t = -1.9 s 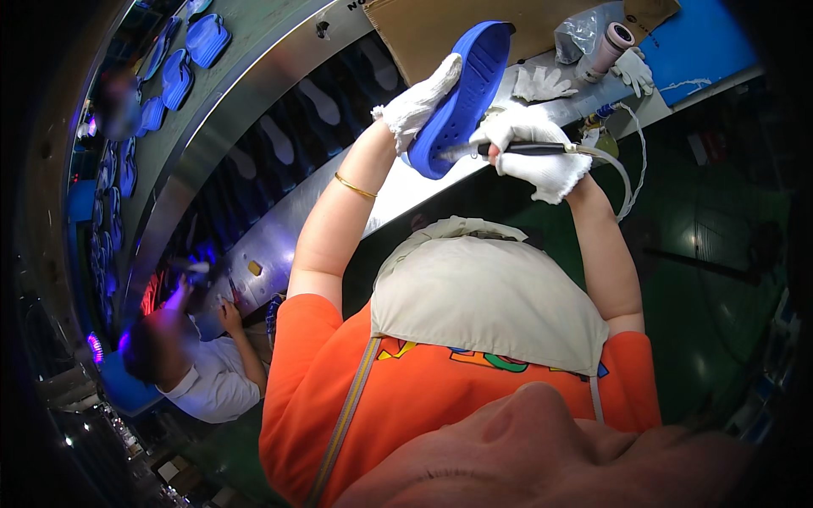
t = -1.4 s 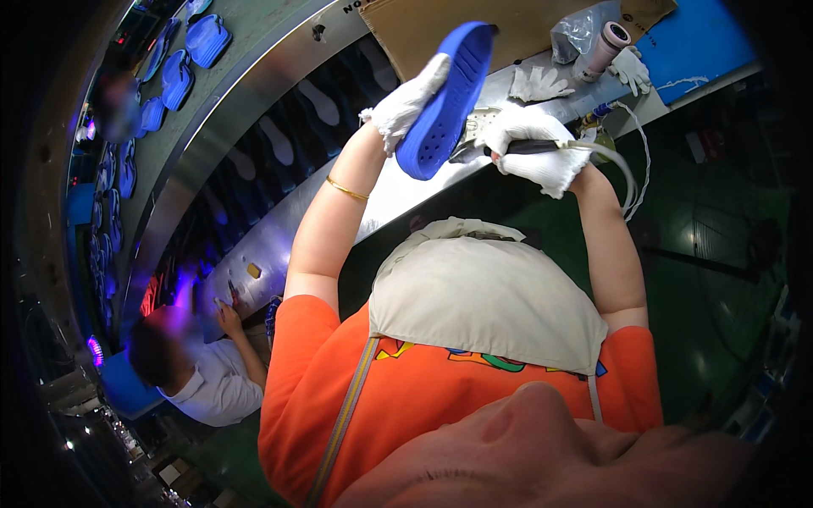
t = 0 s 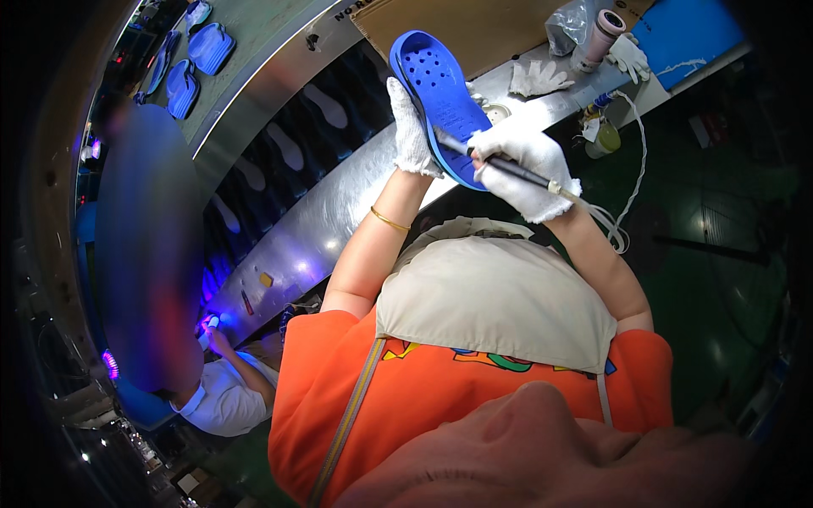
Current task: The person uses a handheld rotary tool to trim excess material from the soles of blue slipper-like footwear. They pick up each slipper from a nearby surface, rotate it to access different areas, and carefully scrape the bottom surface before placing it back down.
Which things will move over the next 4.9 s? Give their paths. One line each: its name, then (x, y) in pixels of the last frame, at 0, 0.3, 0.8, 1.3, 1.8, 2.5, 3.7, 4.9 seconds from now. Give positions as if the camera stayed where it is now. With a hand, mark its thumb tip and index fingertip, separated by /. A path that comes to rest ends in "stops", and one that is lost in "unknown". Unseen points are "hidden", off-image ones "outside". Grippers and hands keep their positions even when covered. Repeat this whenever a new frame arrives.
blue slipper sole: (443, 108) (448, 101) (446, 76) (443, 78) (456, 78) (473, 131) (440, 102) (385, 8)
black-handled brush tool with hose: (500, 164) (529, 124) (507, 154) (514, 151) (508, 150) (514, 148) (487, 158) (546, 84)
left hand: (384, 83)/(455, 75) (378, 94)/(453, 77) (378, 88)/(457, 64) (380, 77)/(454, 63) (395, 65)/(458, 64) (467, 92)/(485, 117) (401, 101)/(447, 95) outside
right hand: (483, 166)/(485, 153) (507, 125)/(505, 115) (489, 159)/(486, 148) (489, 166)/(490, 156) (491, 164)/(494, 152) (495, 167)/(492, 162) (461, 161)/(458, 154) (524, 94)/(523, 80)

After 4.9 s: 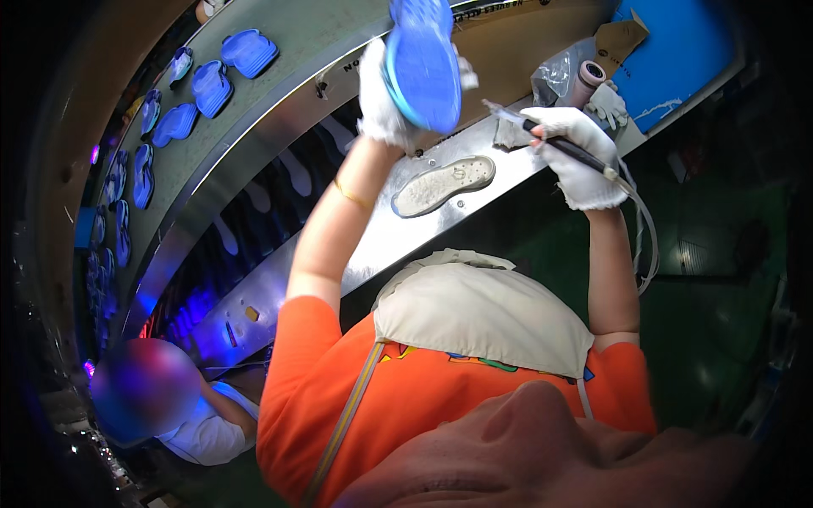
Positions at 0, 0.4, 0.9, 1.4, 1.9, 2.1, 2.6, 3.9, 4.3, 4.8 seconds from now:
blue slipper sole: (249, 52) (249, 52) (268, 81) (378, 140) (442, 204) (433, 196) (451, 206) (393, 162) (378, 147) (418, 150)
black-handled brush tool with hose: (551, 137) (539, 150) (498, 156) (519, 147) (478, 183) (481, 227) (496, 184) (478, 221) (477, 209) (462, 219)
left hand: (374, 41)/(440, 37) (373, 11)/outside (262, 62)/(236, 56) (372, 125)/(388, 115) (379, 151)/(442, 147) (376, 151)/(433, 142) (387, 171)/(437, 158) (332, 168)/(424, 134) (313, 165)/(416, 124) (369, 136)/(440, 137)
right hand: (533, 145)/(535, 134) (525, 154)/(528, 143) (485, 163)/(485, 148) (502, 150)/(503, 132) (473, 187)/(469, 179) (472, 218)/(469, 214) (471, 184)/(475, 165) (455, 227)/(457, 215) (456, 215)/(458, 205) (448, 235)/(445, 225)

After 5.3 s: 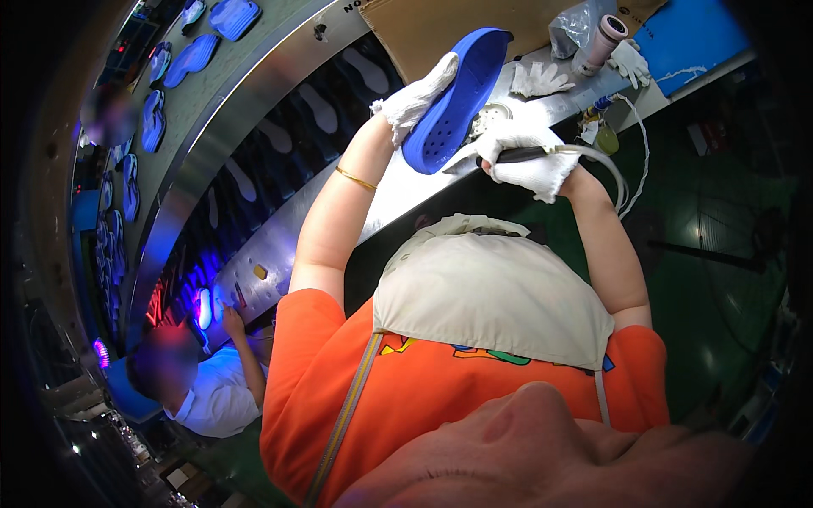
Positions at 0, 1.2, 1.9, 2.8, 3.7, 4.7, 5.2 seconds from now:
blue slipper sole: (457, 102) (469, 129) (441, 106) (445, 77) (468, 86) (469, 119) (446, 96)
black-handled brush tool with hose: (511, 156) (511, 134) (501, 156) (509, 146) (490, 154) (528, 143) (503, 128)
left hand: (452, 57)/(477, 81) (426, 95)/(474, 95) (385, 82)/(451, 72) (383, 77)/(455, 65) (427, 57)/(469, 71) (448, 78)/(479, 99) (399, 87)/(451, 85)
right hand: (496, 167)/(494, 164) (492, 130)/(497, 116) (480, 158)/(481, 145) (485, 158)/(485, 150) (476, 166)/(472, 158) (508, 159)/(503, 153) (473, 132)/(471, 124)

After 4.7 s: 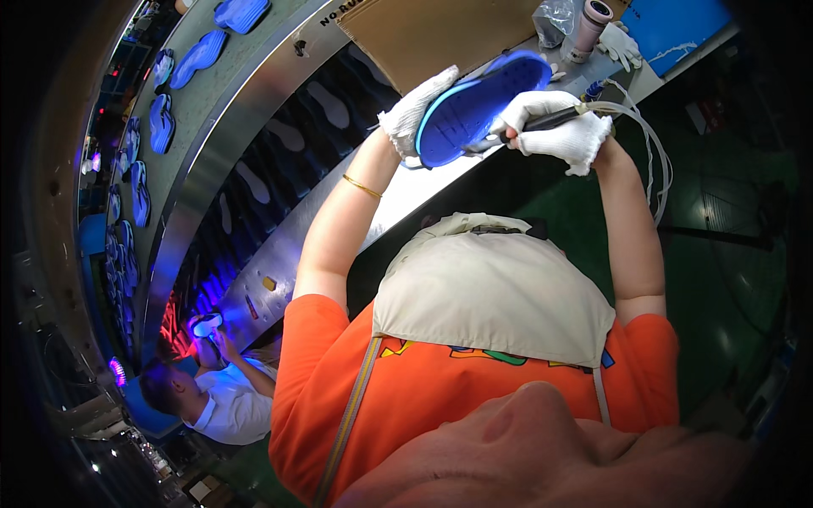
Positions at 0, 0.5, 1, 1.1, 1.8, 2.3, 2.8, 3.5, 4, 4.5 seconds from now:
blue slipper sole: (476, 109) (453, 89) (463, 98) (455, 96) (418, 59) outside outside outside hidden hidden
blue slipper sole: (241, 13) (241, 13) (241, 13) (241, 13) (241, 13) (241, 13) (210, 56) (193, 101) (357, 144) (432, 151)
black-handled brush tool with hose: (533, 126) (509, 114) (512, 82) (508, 93) (515, 84) (530, 73) (478, 96) (496, 117) (512, 105) (471, 160)
left hand: (453, 72)/(483, 90) (407, 83)/(456, 78) (417, 89)/(470, 82) (414, 90)/(469, 83) (371, 46)/(429, 37) outside (239, 65)/(213, 55) (200, 100)/(175, 107) (330, 131)/(380, 108) (363, 115)/(423, 94)
right hand: (516, 142)/(511, 137) (482, 120)/(480, 112) (487, 84)/(485, 74) (491, 87)/(488, 75) (503, 88)/(499, 75) (515, 81)/(518, 67) (461, 106)/(460, 90) (477, 126)/(475, 106) (492, 110)/(488, 91) (464, 156)/(455, 150)

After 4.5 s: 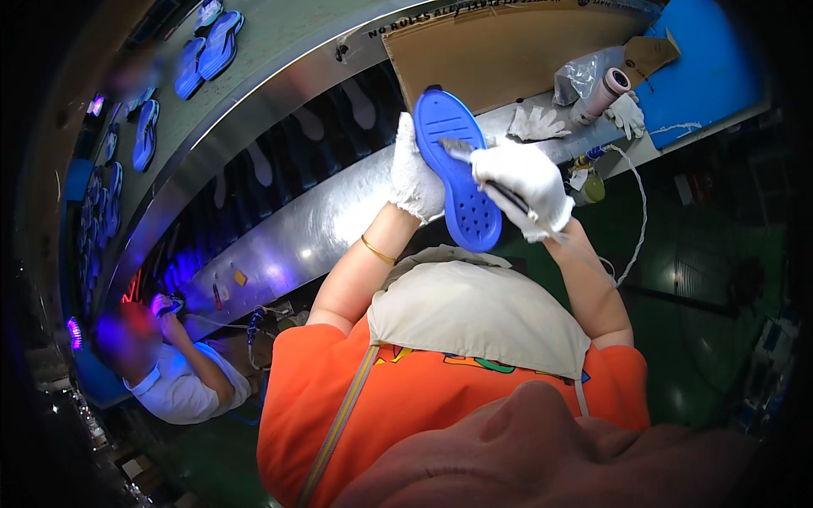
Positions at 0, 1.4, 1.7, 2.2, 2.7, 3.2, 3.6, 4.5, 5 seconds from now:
blue slipper sole: (457, 169) (466, 206) (451, 171) (411, 135) (430, 126) (459, 141) (448, 153) (440, 165) (460, 176)
black-handled brush tool with hose: (498, 188) (518, 216) (515, 204) (493, 209) (500, 193) (487, 198) (492, 199) (518, 180) (511, 187)
left hand: (400, 116)/(461, 114) (429, 170)/(485, 185) (398, 153)/(476, 157) (344, 137)/(455, 108) (361, 119)/(466, 106) (443, 104)/(467, 125) (458, 107)/(470, 136) (407, 140)/(449, 139) (415, 137)/(466, 138)
right hand: (491, 182)/(487, 175) (498, 222)/(501, 212) (492, 208)/(495, 201) (478, 208)/(483, 203) (483, 201)/(486, 188) (475, 212)/(476, 204) (480, 209)/(480, 205) (500, 177)/(506, 163) (487, 189)/(493, 173)

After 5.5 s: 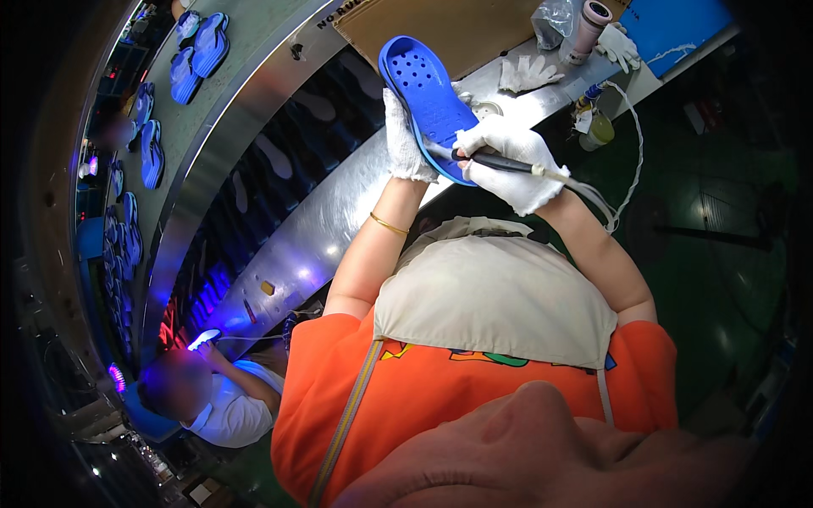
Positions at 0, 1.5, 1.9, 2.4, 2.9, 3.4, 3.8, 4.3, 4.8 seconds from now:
blue slipper sole: (432, 109) (424, 76) (464, 103) (457, 136) (444, 94) (443, 104) (445, 110) (426, 91) outside
black-handled brush tool with hose: (485, 160) (499, 166) (480, 156) (509, 148) (501, 131) (486, 123) (494, 105) (485, 81) (506, 90)
left hand: (382, 93)/(440, 78) (365, 71)/(438, 60) (433, 74)/(465, 92) (451, 94)/(469, 121) (398, 77)/(456, 79) (395, 102)/(439, 90) (398, 102)/(453, 89) (383, 83)/(437, 76) outside
right hand: (471, 161)/(470, 146) (481, 179)/(478, 166) (469, 171)/(465, 164) (504, 170)/(497, 164) (479, 147)/(477, 138) (461, 129)/(461, 116) (469, 106)/(468, 97) (478, 91)/(470, 79) (496, 94)/(488, 83)

